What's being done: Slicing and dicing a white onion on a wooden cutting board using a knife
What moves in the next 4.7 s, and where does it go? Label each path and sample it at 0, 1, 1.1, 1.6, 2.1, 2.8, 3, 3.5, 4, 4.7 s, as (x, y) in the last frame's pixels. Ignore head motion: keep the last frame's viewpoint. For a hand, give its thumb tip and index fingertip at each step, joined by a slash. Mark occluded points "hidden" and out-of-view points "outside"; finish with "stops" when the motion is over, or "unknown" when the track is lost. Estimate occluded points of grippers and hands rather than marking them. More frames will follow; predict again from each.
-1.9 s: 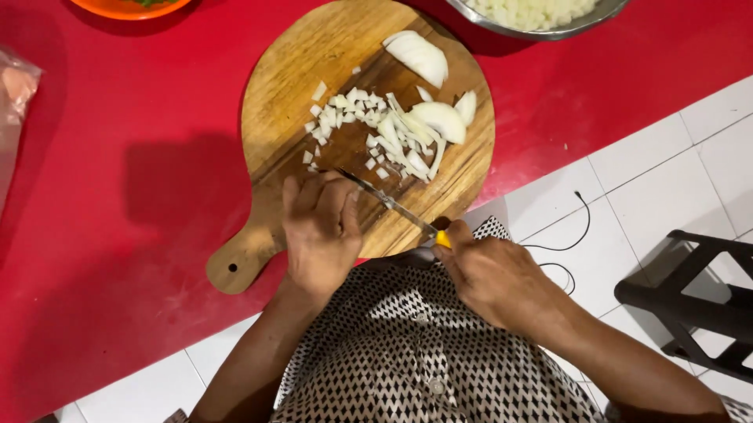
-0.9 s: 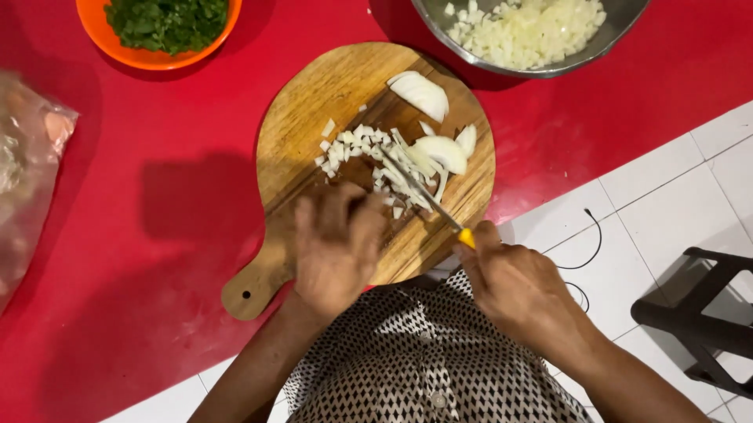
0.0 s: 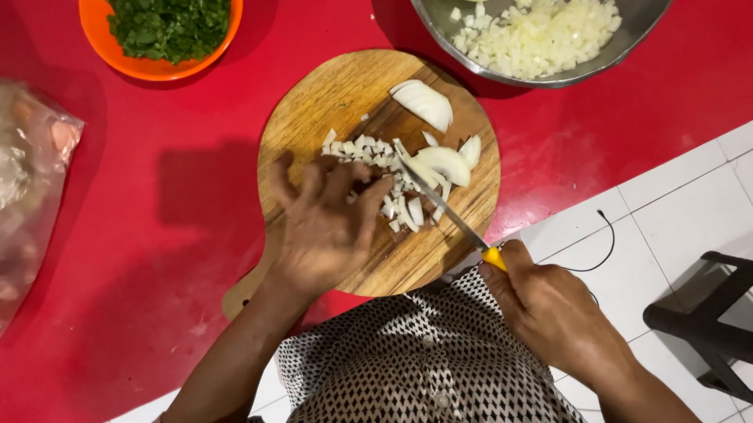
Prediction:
yellow-handled knife: (456, 221) (422, 258) (421, 258) (406, 255) (397, 255) (434, 262) (421, 270) (425, 242) (411, 254) (399, 241)
chopped white onion strips and pieces: (391, 176) (372, 176) (372, 176) (372, 176) (372, 176) (372, 176) (379, 175) (380, 165) stops
left hand: (367, 209)/(385, 186) (374, 255)/(358, 247) (369, 256)/(360, 250) (361, 258)/(356, 249) (354, 261)/(350, 262) (334, 209)/(327, 212) (328, 212)/(324, 200) (356, 236)/(350, 234) (355, 227)/(350, 229) (361, 234)/(358, 225)
right hand: (483, 274)/(504, 266) (457, 302)/(476, 299) (457, 302)/(472, 297) (434, 290)/(442, 283) (424, 293)/(435, 287) (474, 306)/(485, 299) (454, 302)/(458, 294) (451, 286)/(464, 281) (435, 298)/(447, 292) (420, 283)/(445, 228)

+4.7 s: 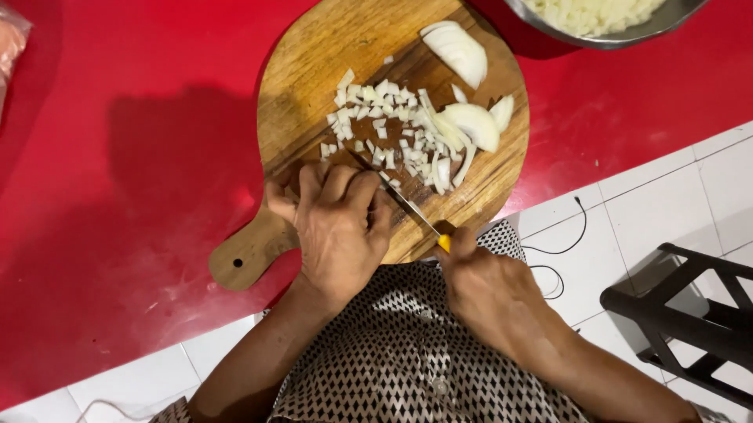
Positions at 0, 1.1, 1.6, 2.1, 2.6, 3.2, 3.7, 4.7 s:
yellow-handled knife: (415, 213) (405, 216) (405, 218) (478, 206) (480, 183) (492, 186) (436, 207) (420, 211)
left hand: (380, 200)/(378, 190) (363, 210)/(369, 211) (369, 202)/(363, 211) (352, 112)/(356, 117) (412, 205)/(438, 179) (398, 182)/(399, 181) (394, 197)/(391, 203) (376, 221)/(388, 196)
right hand: (435, 259)/(467, 201) (438, 264)/(434, 263) (425, 263)/(441, 263) (498, 254)/(515, 245) (498, 233)/(521, 242) (508, 242)/(528, 245) (464, 246)/(453, 251) (447, 256)/(453, 254)

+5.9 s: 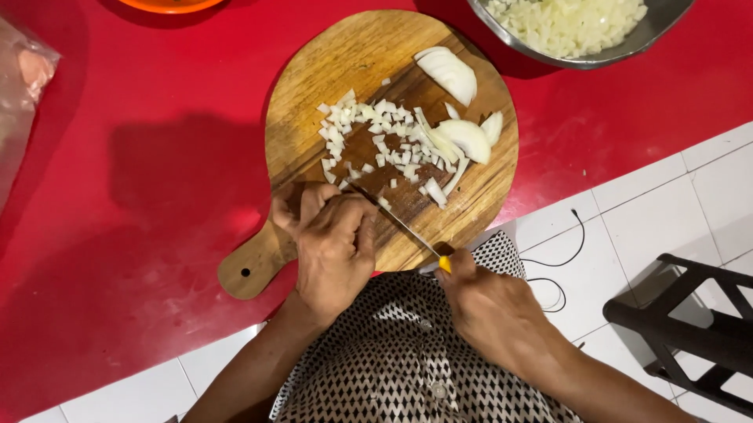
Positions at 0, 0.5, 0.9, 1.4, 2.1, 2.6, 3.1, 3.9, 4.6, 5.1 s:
yellow-handled knife: (413, 234) (406, 231) (468, 182) (461, 196) (465, 201) (426, 261) (449, 208) (421, 225) (420, 229) (430, 214)
left hand: (369, 218)/(373, 217) (364, 217)/(368, 216) (404, 213)/(441, 174) (416, 221)/(415, 208) (392, 213)/(372, 208) (348, 171)/(346, 171) (390, 217)/(386, 200) (383, 216)/(385, 213) (381, 207)/(382, 208) (376, 205)/(382, 203)
right hand: (442, 277)/(450, 276) (432, 275)/(439, 272) (488, 234)/(508, 239) (482, 244)/(505, 250) (487, 249)/(504, 258) (461, 291)/(457, 286) (473, 253)/(486, 259) (465, 269)/(464, 268) (447, 273)/(455, 270) (455, 257)/(456, 257)

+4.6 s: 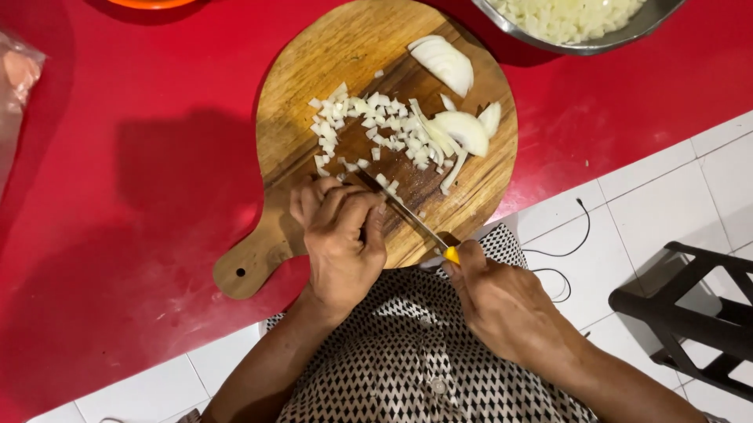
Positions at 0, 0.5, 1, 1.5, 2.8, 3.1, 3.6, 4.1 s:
yellow-handled knife: (420, 224) (430, 209) (427, 222) (408, 216) (477, 182) (474, 196) (503, 178) (509, 168)
chopped white onion strips and pieces: (381, 125) (381, 125) (381, 125) (381, 125) (381, 125) (381, 125) (413, 138) (381, 128)
left hand: (380, 203)/(380, 204) (375, 201)/(381, 199) (374, 199)/(374, 197) (375, 201)/(374, 198) (365, 127)/(369, 113) (399, 166)/(405, 141) (389, 123)/(404, 98) (413, 131)/(423, 133)
right hand: (448, 269)/(457, 266) (456, 253)/(457, 253) (451, 273)/(462, 270) (427, 267)/(439, 259) (503, 236)/(515, 225) (513, 244)/(519, 220) (540, 230)/(544, 214) (549, 235)/(555, 225)

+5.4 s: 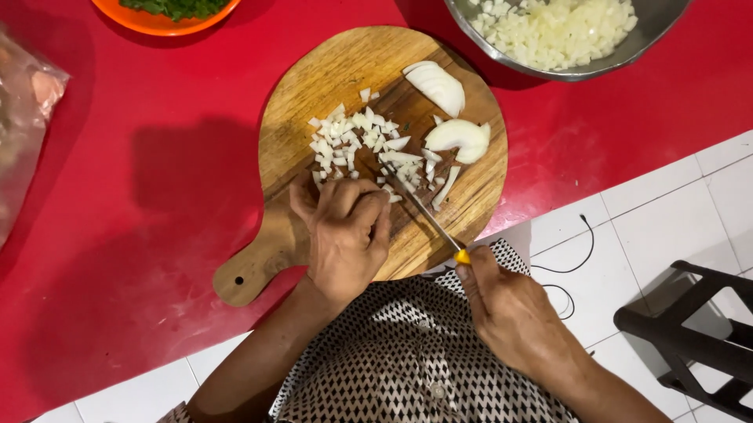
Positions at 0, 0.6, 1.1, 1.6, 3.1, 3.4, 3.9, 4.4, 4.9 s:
yellow-handled knife: (434, 223) (412, 218) (428, 213) (417, 230) (416, 229) (428, 214) (425, 225) (421, 236) (424, 223)
left hand: (388, 202)/(386, 205) (385, 204)/(384, 207) (381, 201)/(383, 196) (375, 207)/(380, 209) (373, 203)/(374, 203) (371, 203)/(372, 198) (375, 212)/(362, 197) (372, 212)/(375, 209) (370, 219)/(373, 202)
right hand: (463, 274)/(464, 270) (430, 261)/(442, 245) (449, 258)/(456, 250) (438, 277)/(447, 269) (435, 274)/(453, 263) (450, 262)/(453, 259) (447, 274)/(459, 269) (442, 283)/(455, 285) (442, 268)/(456, 261)

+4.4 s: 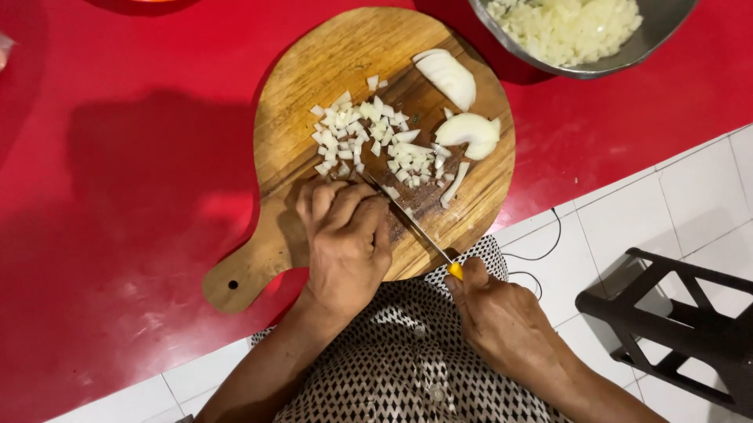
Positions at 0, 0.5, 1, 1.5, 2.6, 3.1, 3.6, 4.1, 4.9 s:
yellow-handled knife: (424, 235) (427, 221) (422, 239) (416, 230) (432, 228) (428, 206) (436, 225) (420, 236) (437, 223)
left hand: (379, 210)/(383, 207) (377, 217)/(382, 199) (388, 216)/(381, 206) (370, 208)/(363, 199) (391, 198)/(388, 201) (384, 202)/(389, 206) (357, 198)/(351, 183) (366, 203)/(365, 204) (365, 187)/(357, 183)
right hand: (447, 283)/(460, 285) (448, 267)/(459, 260) (443, 288)/(457, 283) (436, 276)/(449, 272) (449, 272)/(466, 260) (451, 251)/(461, 247) (457, 265)/(468, 264) (441, 281)/(454, 281) (458, 268)/(471, 272)

